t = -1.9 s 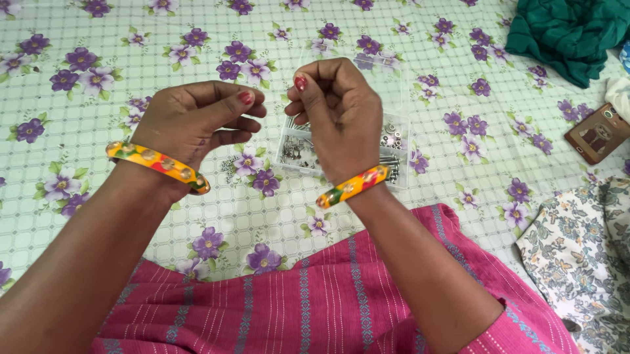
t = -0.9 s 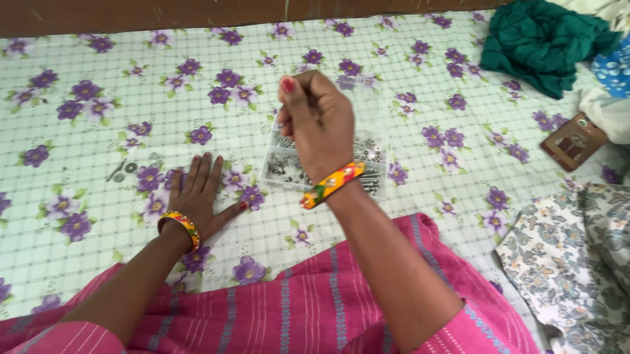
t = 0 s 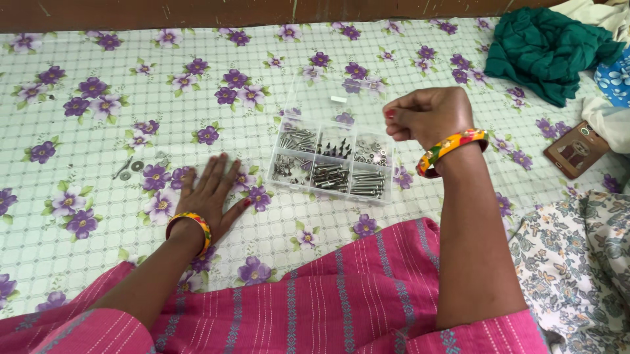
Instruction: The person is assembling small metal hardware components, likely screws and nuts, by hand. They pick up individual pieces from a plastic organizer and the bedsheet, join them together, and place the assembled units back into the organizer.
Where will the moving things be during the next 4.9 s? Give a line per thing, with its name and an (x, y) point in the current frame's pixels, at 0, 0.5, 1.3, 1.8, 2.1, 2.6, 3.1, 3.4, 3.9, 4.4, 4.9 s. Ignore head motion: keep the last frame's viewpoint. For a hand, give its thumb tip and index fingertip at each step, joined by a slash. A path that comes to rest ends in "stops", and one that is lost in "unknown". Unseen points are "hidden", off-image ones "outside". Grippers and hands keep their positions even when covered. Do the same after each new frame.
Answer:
small metal screw: (385, 109) (375, 118) (373, 117) (370, 110) (344, 106) (276, 141) (247, 146) (244, 144) stops
small silver nut: hidden hidden (215, 188) (197, 127) (225, 124) (242, 168) (246, 146) (243, 144) (240, 146) stops
left hand: (247, 200)/(236, 161) (222, 188)/(238, 170) (214, 189)/(208, 186) (193, 135)/(196, 129) (214, 126)/(218, 123) (230, 160)/(239, 159) (237, 145)/(249, 152) (233, 144)/(241, 152) stops
right hand: (393, 111)/(390, 110) (382, 120)/(378, 118) (380, 119)/(377, 117) (376, 112)/(374, 109) (352, 109)/(350, 106) (283, 140)/(279, 140) (255, 147)/(252, 142) (250, 147)/(246, 140) stops

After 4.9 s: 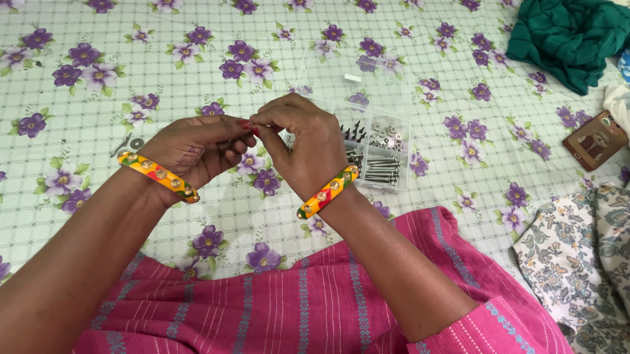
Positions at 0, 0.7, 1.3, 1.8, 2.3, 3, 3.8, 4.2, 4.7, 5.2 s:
small metal screw: (251, 123) (250, 123) (398, 108) hidden hidden hidden (258, 104) (250, 114) (252, 108) (252, 108)
small silver nut: (249, 125) (249, 124) (243, 137) (246, 144) (250, 147) (254, 126) (258, 104) (249, 114) (251, 108) (251, 108)
left hand: (241, 124)/(247, 129) (239, 122)/(242, 124) (234, 133)/(252, 129) (205, 82)/(268, 124) (197, 70)/(278, 125) (223, 83)/(277, 111) (236, 107)/(256, 113) (239, 113)/(249, 119) (238, 109)/(249, 112) (238, 110)/(248, 112)
right hand: (261, 126)/(255, 120) (258, 126)/(254, 121) (406, 106)/(410, 114) (415, 100)/(415, 101) (259, 143)/(265, 138) (263, 134)/(268, 128) (267, 106)/(261, 98) (261, 115)/(254, 105) (262, 112)/(254, 103) (261, 111)/(252, 99)

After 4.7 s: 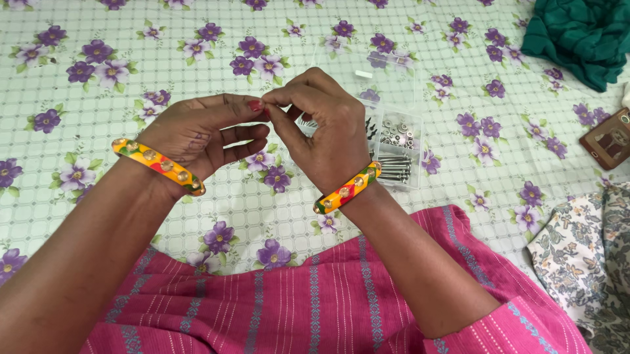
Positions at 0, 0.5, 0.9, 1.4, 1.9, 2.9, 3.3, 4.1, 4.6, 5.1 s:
small metal screw: (264, 103) (264, 103) (262, 100) (263, 101) (262, 102) (295, 90) (290, 94) (284, 102) (316, 75) (429, 103)
small silver nut: (263, 103) (263, 103) (261, 100) (262, 101) (262, 102) (295, 90) (290, 94) (284, 102) hidden hidden
left hand: (250, 104)/(261, 107) (249, 105)/(260, 107) (248, 99)/(257, 106) (247, 100)/(258, 106) (247, 104)/(256, 107) (259, 108)/(273, 100) (261, 112)/(274, 101) (258, 113)/(267, 98) (238, 160)/(242, 145) (231, 181)/(257, 154)
right hand: (274, 107)/(266, 97) (273, 106)/(265, 94) (272, 106)/(264, 95) (273, 103)/(268, 94) (272, 105)/(266, 94) (302, 86)/(299, 80) (296, 92)/(296, 97) (291, 102)/(288, 103) (320, 76)/(321, 83) (438, 105)/(435, 102)

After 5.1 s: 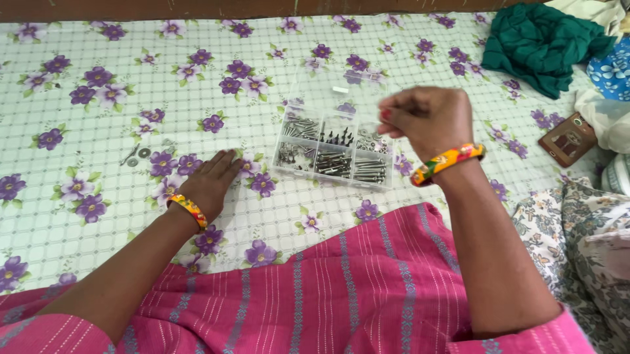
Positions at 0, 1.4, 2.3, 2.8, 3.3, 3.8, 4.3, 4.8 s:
small metal screw: (381, 108) (361, 123) (315, 118) (280, 115) (273, 109) (279, 111) (273, 111) (274, 116)
small silver nut: hidden (226, 161) (260, 123) (278, 116) (272, 107) (277, 111) (272, 111) (272, 117)
left hand: (215, 187)/(239, 161) (225, 168)/(222, 159) (251, 119)/(250, 100) (267, 113)/(269, 100) (264, 106)/(269, 117) (269, 111)/(273, 121) (265, 111)/(273, 118) (264, 117)/(267, 120)
right hand: (388, 110)/(386, 107) (364, 128)/(362, 120) (278, 136)/(271, 117) (285, 115)/(285, 113) (282, 112)/(277, 101) (281, 116)/(282, 109) (281, 116)/(278, 105) (283, 120)/(279, 110)

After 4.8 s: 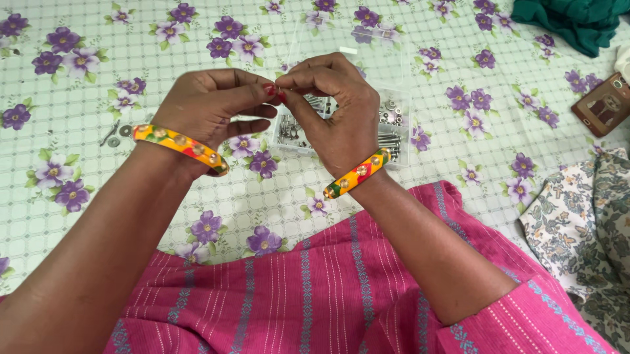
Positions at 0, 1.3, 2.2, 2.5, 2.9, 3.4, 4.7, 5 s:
left hand: (264, 89)/(268, 93) (268, 88)/(278, 89) (266, 83)/(276, 88) (270, 88)/(274, 89) (272, 88)/(274, 89) (269, 86)/(276, 91) (265, 76)/(273, 82) (273, 79)/(276, 82)

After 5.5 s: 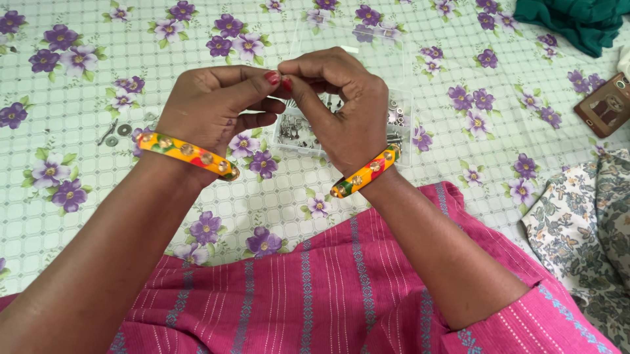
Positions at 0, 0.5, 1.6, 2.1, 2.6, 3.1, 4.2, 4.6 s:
small metal screw: (281, 75) (282, 78) (312, 66) (281, 73) (278, 74) (276, 81) (298, 77) (293, 88)
small silver nut: (279, 76) (280, 78) (292, 87) (274, 70) (276, 73) (274, 81) hidden hidden
left hand: (268, 78)/(277, 83) (270, 78)/(280, 88) (284, 87)/(302, 85) (264, 70)/(287, 84) (263, 72)/(276, 83) (267, 83)/(275, 89) (229, 161)/(229, 127) (244, 165)/(239, 126)
right hand: (292, 80)/(286, 66) (293, 82)/(286, 71) (320, 61)/(318, 69) (297, 68)/(297, 71) (293, 78)/(277, 57) (290, 84)/(279, 66) (303, 76)/(308, 73) (297, 86)/(300, 83)

